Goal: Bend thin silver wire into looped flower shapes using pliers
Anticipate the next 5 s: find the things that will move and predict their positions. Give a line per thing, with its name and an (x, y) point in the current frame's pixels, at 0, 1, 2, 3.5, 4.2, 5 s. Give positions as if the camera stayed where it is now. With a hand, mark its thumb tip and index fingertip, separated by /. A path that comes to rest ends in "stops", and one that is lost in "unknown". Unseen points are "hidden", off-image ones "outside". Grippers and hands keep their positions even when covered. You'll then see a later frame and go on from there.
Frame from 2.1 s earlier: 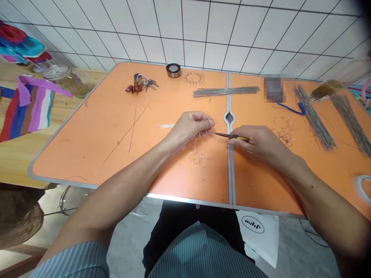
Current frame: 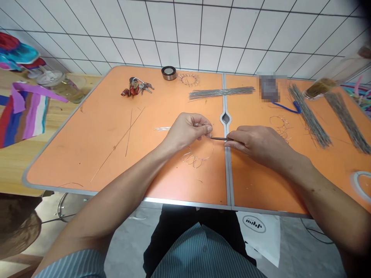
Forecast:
silver wire ring with petal loops: (198, 149) (199, 149) (203, 144) (203, 146) (204, 147) (202, 142)
left hand: (213, 128)/(212, 132) (214, 133)/(215, 135) (221, 123)/(213, 124) (220, 128)/(216, 131) (218, 131)/(217, 134) (217, 118)/(207, 120)
right hand: (223, 143)/(232, 144) (221, 142)/(244, 147) (227, 140)/(243, 152) (224, 145)/(241, 151) (224, 144)/(235, 152) (227, 145)/(239, 153)

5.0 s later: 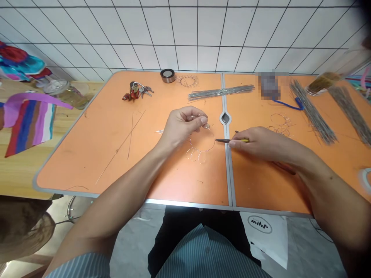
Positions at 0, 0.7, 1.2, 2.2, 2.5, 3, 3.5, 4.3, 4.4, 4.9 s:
yellow-handled needle-nose pliers: (235, 141) (230, 152) (231, 158) (233, 136) (233, 138) stops
silver wire ring with petal loops: (201, 143) (201, 139) (198, 133) (202, 140) stops
left hand: (215, 119)/(205, 121) (203, 109)/(197, 113) (199, 101)/(194, 108) (211, 117)/(209, 118) (215, 120)/(212, 123) (215, 124)/(215, 127) (215, 126)/(217, 129) (218, 125)/(216, 131) (217, 126)/(216, 131) (214, 127)/(216, 131)
right hand: (226, 144)/(239, 153) (229, 153)/(234, 152) (231, 162)/(233, 161) (229, 138)/(238, 150) (230, 139)/(239, 152) (230, 140)/(242, 151) (230, 140)/(241, 151) (225, 138)/(243, 148) (224, 138)/(243, 149) (222, 139)/(233, 148)

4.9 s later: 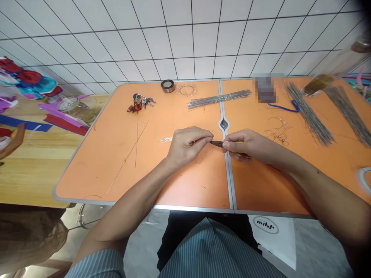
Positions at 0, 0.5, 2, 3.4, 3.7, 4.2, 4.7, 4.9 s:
yellow-handled needle-nose pliers: (228, 146) (228, 153) (236, 121) (234, 127) (233, 127) (234, 127) (235, 130) (242, 127)
silver wire ring with petal loops: (202, 149) (198, 148) (212, 144) (213, 155) stops
left hand: (212, 138)/(214, 141) (201, 120)/(200, 123) (215, 134)/(207, 123) (230, 144)/(221, 146) (231, 144)/(223, 145) (231, 144)/(225, 144) (229, 145)/(222, 145) (225, 142)/(215, 146)
right hand: (219, 148)/(230, 155) (223, 153)/(228, 157) (225, 130)/(228, 129) (225, 131)/(224, 135) (225, 130)/(228, 137) (223, 133)/(226, 139) (224, 134)/(227, 141) (233, 129)/(230, 139)

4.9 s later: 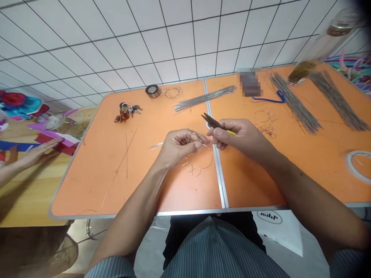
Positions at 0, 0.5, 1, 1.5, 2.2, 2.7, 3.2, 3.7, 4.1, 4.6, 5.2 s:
yellow-handled needle-nose pliers: (220, 127) (219, 144) (225, 126) (219, 132) (213, 136) (219, 130) (216, 141) (212, 148) stops
silver wire ring with petal loops: (198, 157) (186, 153) (194, 160) (198, 161) (199, 160) (194, 160) (186, 150) (188, 150) stops
left hand: (206, 144)/(198, 148) (187, 140)/(182, 142) (204, 143)/(195, 148) (210, 148)/(206, 149) (211, 146)/(207, 145) (202, 140)/(200, 139) (181, 131)/(183, 131) (185, 132)/(187, 132) (188, 133)/(187, 131) (188, 135)/(189, 135) (193, 140)/(198, 138)
right hand: (210, 131)/(211, 140) (214, 144)/(222, 160) (213, 133)/(214, 135) (211, 138)/(213, 143) (207, 141)/(211, 146) (208, 137)/(216, 146) (205, 147)/(215, 155) (205, 150)/(217, 164) (204, 151)/(218, 165) (206, 152)/(219, 165) (207, 151)/(225, 165)

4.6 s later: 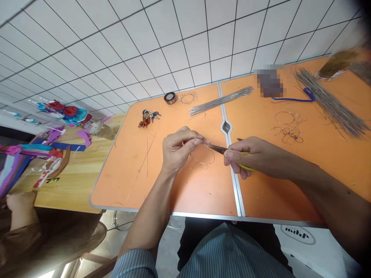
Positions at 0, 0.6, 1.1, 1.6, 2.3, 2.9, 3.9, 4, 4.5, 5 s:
yellow-handled needle-nose pliers: (228, 153) (229, 154) (230, 154) (230, 154) (231, 154) (232, 152) (230, 148) (233, 144) (228, 139) (228, 137)
silver wire ring with petal loops: (202, 154) (203, 154) (204, 154) (204, 154) (205, 155) (207, 155) (205, 151) (204, 153) (207, 155) (212, 159)
left hand: (203, 140)/(204, 140) (207, 145)/(213, 143) (207, 144)/(213, 143) (207, 145)/(214, 144) (210, 147)/(215, 149) (212, 146)/(216, 148) (209, 137)/(210, 141) (206, 133)/(206, 137) (210, 132)/(206, 137) (212, 135)/(208, 139)
right hand: (221, 157)/(234, 171) (222, 156)/(241, 172) (223, 155)/(240, 170) (222, 158)/(239, 170) (222, 158)/(238, 170) (222, 154)/(236, 168) (221, 153)/(231, 162) (222, 150)/(234, 157) (215, 149)/(217, 146) (219, 147)/(217, 145)

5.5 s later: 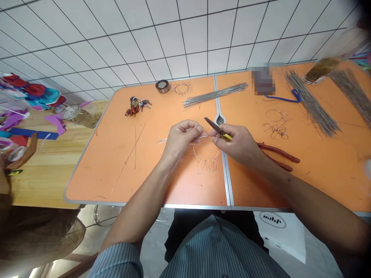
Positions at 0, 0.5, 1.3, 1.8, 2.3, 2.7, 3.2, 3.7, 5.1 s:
left hand: (206, 127)/(201, 130) (208, 128)/(203, 131) (205, 122)/(206, 130) (204, 121)/(204, 131) (205, 120)/(204, 129) (205, 121)/(206, 127) (211, 126)/(211, 135) (207, 125)/(207, 133) (213, 132)/(207, 139)

